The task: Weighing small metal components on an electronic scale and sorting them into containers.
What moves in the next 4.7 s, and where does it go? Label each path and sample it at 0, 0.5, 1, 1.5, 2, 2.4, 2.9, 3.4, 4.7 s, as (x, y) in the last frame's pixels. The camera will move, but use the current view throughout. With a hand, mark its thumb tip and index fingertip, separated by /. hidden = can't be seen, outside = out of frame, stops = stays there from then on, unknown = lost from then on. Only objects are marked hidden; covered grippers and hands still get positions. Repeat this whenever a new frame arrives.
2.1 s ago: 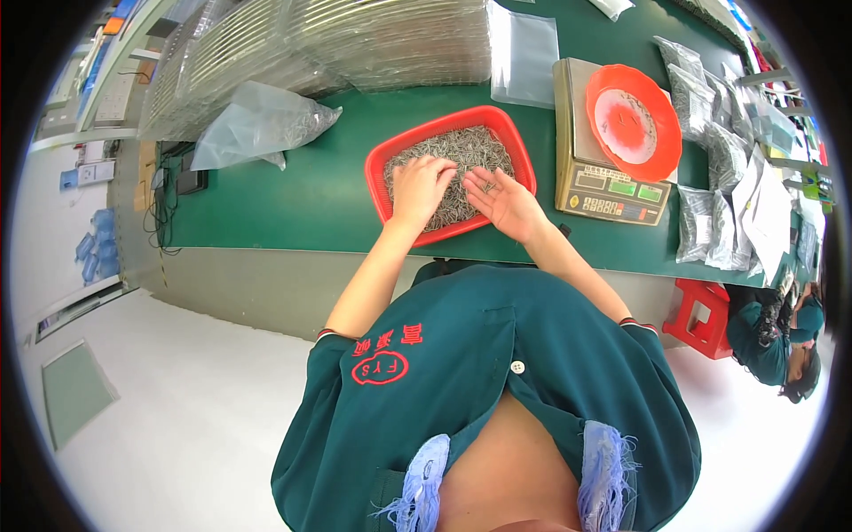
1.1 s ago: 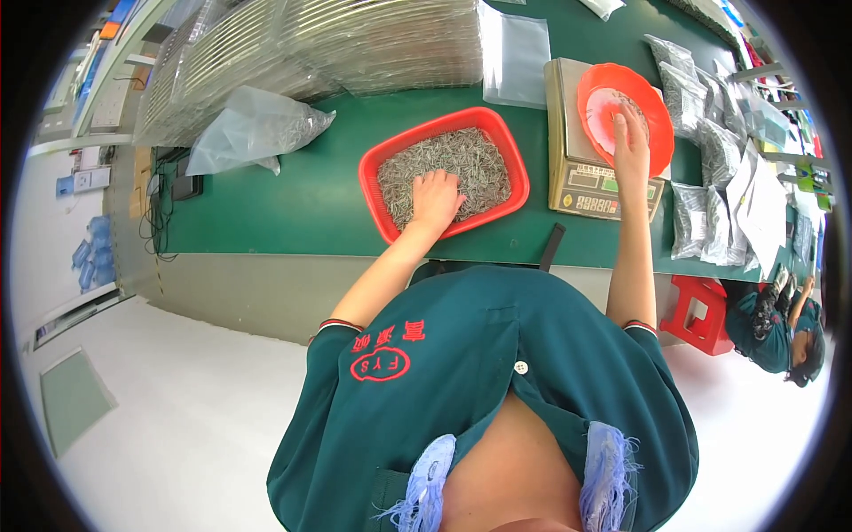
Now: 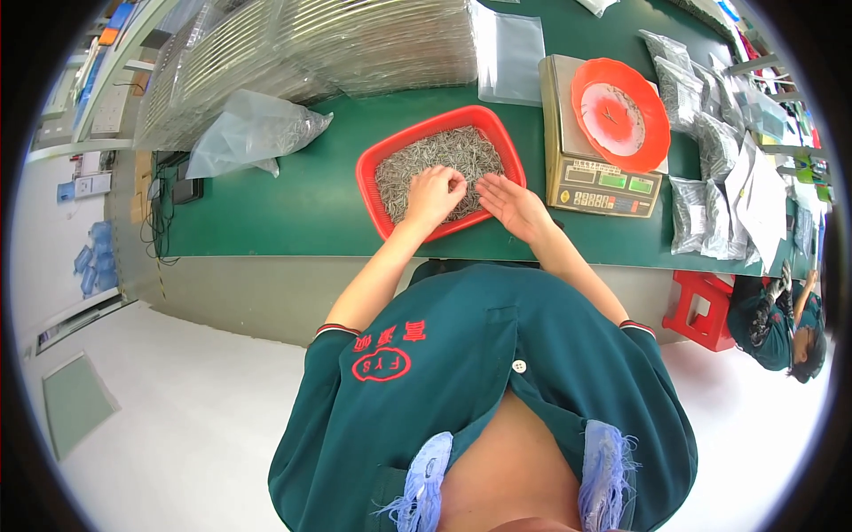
left hand: (465, 187)/(458, 184) (451, 196)/(446, 190) (455, 194)/(447, 193) (456, 178)/(450, 175) (449, 203)/(445, 198) (464, 179)/(463, 175) (447, 198)/(444, 190) (462, 179)/(460, 174) (476, 181)/(473, 175)
right hand: (503, 177)/(486, 175) (508, 167)/(484, 169) (515, 165)/(490, 167) (513, 162)/(486, 167) (642, 113)/(627, 107) (509, 150)/(484, 157) (508, 160)/(481, 163) (511, 162)/(486, 164) (498, 161)/(473, 169)

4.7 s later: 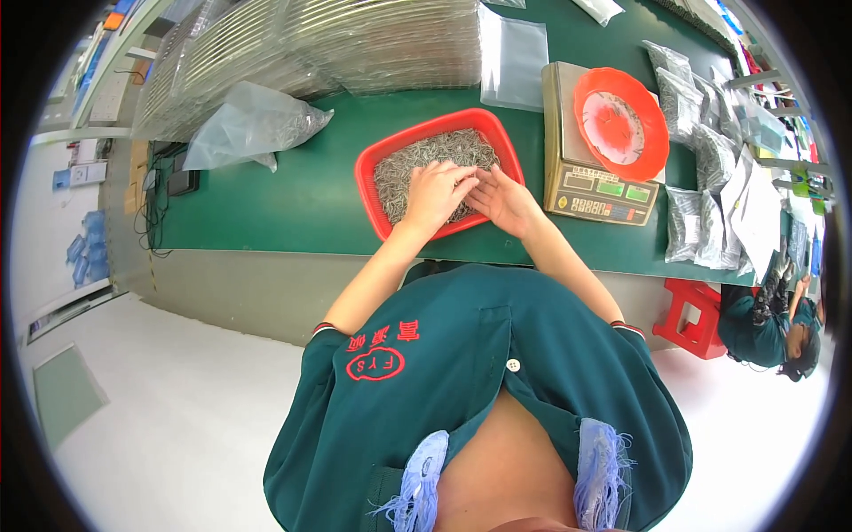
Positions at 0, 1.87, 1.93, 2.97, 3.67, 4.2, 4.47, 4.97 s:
bunch of small metal pins: hidden hidden hidden hidden (496, 182) (498, 180) (497, 181) (568, 147)
left hand: (474, 184)/(471, 178) (454, 185)/(449, 182) (461, 185)/(456, 181) (441, 196)/(439, 193) (457, 200)/(450, 196) (454, 209)/(450, 201) (471, 188)/(469, 178) (449, 212)/(443, 203)
right hand: (496, 164)/(471, 172) (511, 166)/(485, 170) (510, 166)/(484, 170) (601, 124)/(572, 115) (515, 163)/(487, 164) (516, 161)/(489, 163) (515, 163)/(488, 164) (592, 135)/(563, 124)

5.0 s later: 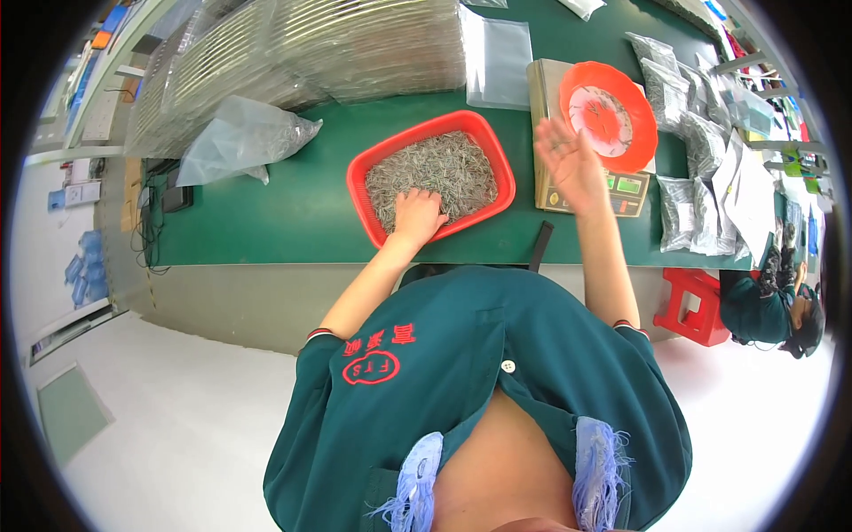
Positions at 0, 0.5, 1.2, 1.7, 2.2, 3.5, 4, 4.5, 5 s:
left hand: (443, 216)/(436, 207) (443, 194)/(438, 194) (458, 204)/(451, 201) (474, 188)/(468, 186) (455, 205)/(452, 199) (436, 219)/(432, 213) (466, 186)/(464, 185) (444, 208)/(440, 205) (455, 181)/(451, 178)
right hand: (581, 130)/(552, 122) (593, 116)/(574, 109) (514, 164)/(490, 165) (513, 168)/(488, 168) (516, 165)/(491, 166) (633, 108)/(614, 103) (488, 169)/(462, 176) (504, 165)/(476, 168) (499, 166)/(473, 168)

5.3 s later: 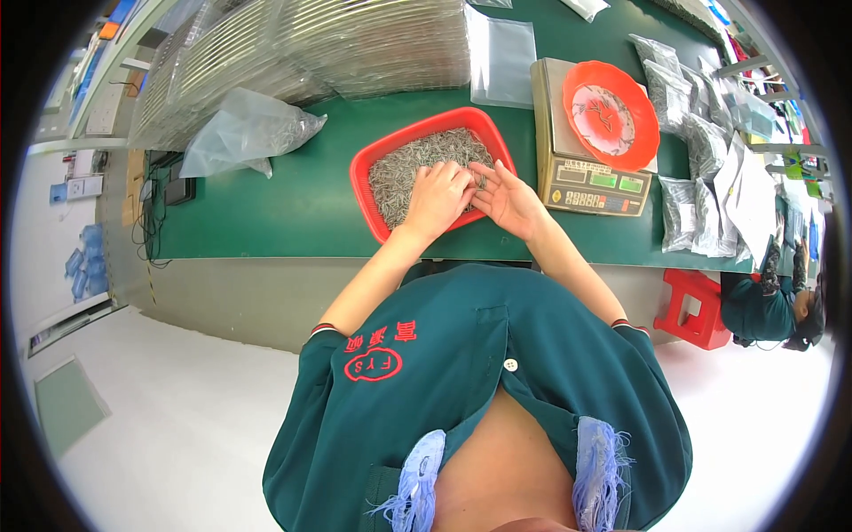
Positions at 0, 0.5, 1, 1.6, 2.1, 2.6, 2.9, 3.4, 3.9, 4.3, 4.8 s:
bunch of small metal pins: (481, 182) (537, 148) hidden hidden hidden hidden hidden hidden hidden hidden hidden
bunch of small metal pins: hidden hidden hidden (493, 183) (501, 180) (506, 178) (496, 184) (562, 133) hidden hidden hidden
left hand: (470, 191)/(469, 184) (440, 218)/(434, 210) (434, 209)/(431, 208) (451, 195)/(446, 190) (456, 186)/(452, 183) (450, 200)/(446, 196) (469, 179)/(464, 177) (441, 216)/(434, 210) (435, 201)/(431, 200) (456, 180)/(454, 178) (441, 175)/(439, 173)
right hand: (500, 161)/(470, 166) (565, 133)/(532, 127) (615, 110)/(605, 104) (504, 163)/(479, 166) (515, 159)/(488, 161) (519, 158)/(493, 158) (510, 160)/(483, 164) (588, 120)/(556, 112) (584, 114)/(562, 109) (481, 161)/(456, 169) (492, 159)/(463, 164)

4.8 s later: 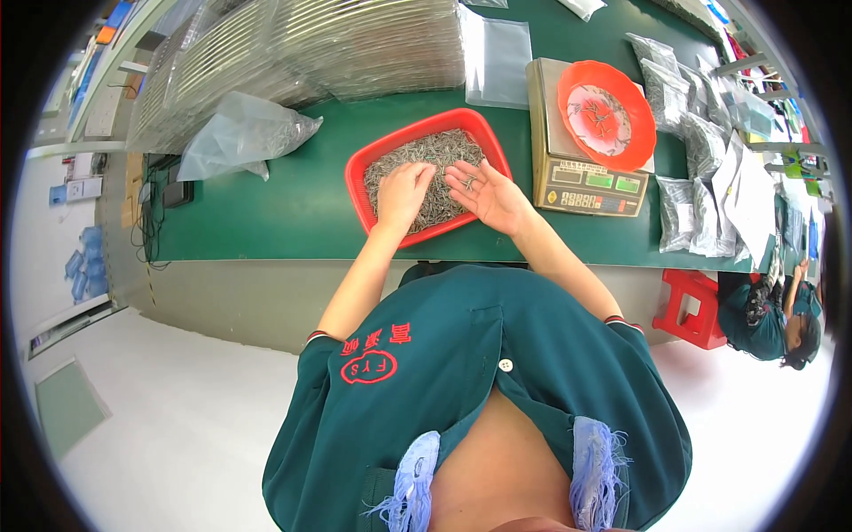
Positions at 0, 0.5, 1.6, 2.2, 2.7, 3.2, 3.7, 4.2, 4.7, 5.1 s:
bunch of small metal pins: (470, 182) (581, 123) hidden hidden hidden hidden hidden hidden hidden hidden
bunch of small metal pins: hidden hidden (461, 181) (468, 178) (499, 164) (598, 126) hidden hidden hidden hidden
bunch of small metal pins: hidden hidden hidden hidden hidden hidden hidden (468, 183) (484, 170) hidden
left hand: (435, 176)/(433, 174) (435, 211)/(431, 208) (449, 183)/(452, 175) (439, 172)/(434, 167) (425, 195)/(421, 186) (432, 212)/(429, 209) (425, 190)/(422, 188) (459, 178)/(461, 169) (430, 208)/(425, 203) (437, 213)/(432, 206)
right hand: (486, 160)/(458, 165) (604, 111)/(572, 102) (478, 161)/(448, 165) (492, 156)/(455, 162) (525, 145)/(488, 142) (629, 125)/(595, 105) (622, 106)/(609, 101) (479, 161)/(450, 165) (507, 148)/(477, 148) (640, 110)/(619, 102)

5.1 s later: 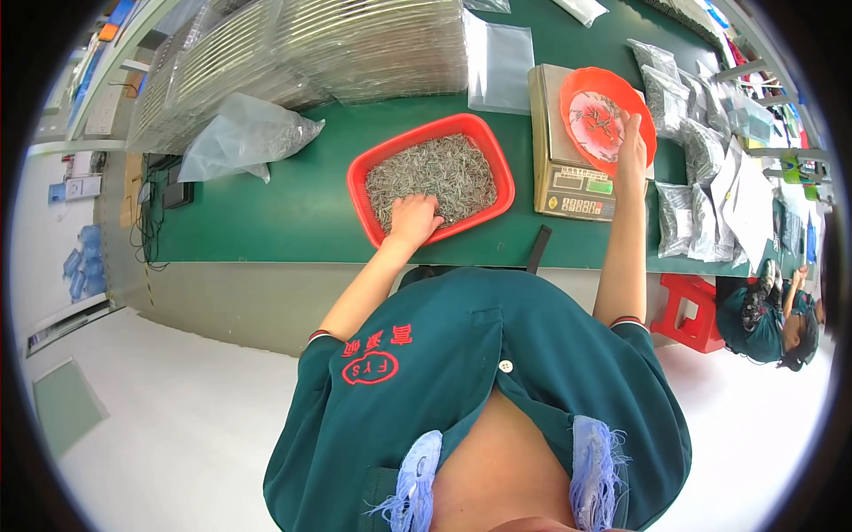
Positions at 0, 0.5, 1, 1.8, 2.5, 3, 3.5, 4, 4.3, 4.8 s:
bunch of small metal pins: hidden hidden hidden hidden (487, 191) (491, 190) (483, 194) (555, 148) hidden hidden
left hand: (438, 218)/(433, 211) (457, 193)/(455, 191) (443, 213)/(439, 207) (439, 213)/(436, 210) (446, 212)/(442, 208) (445, 214)/(441, 212) (455, 193)/(456, 187) (430, 223)/(424, 216) (429, 215)/(426, 213) (461, 188)/(463, 180)
right hand: (641, 118)/(620, 109) (497, 166)/(468, 174) (502, 167)/(474, 170) (602, 112)/(607, 103) (499, 170)/(473, 173) (506, 171)/(481, 171) (499, 172)/(472, 177) (585, 134)/(550, 127) (637, 120)/(619, 110) (485, 162)/(457, 169)

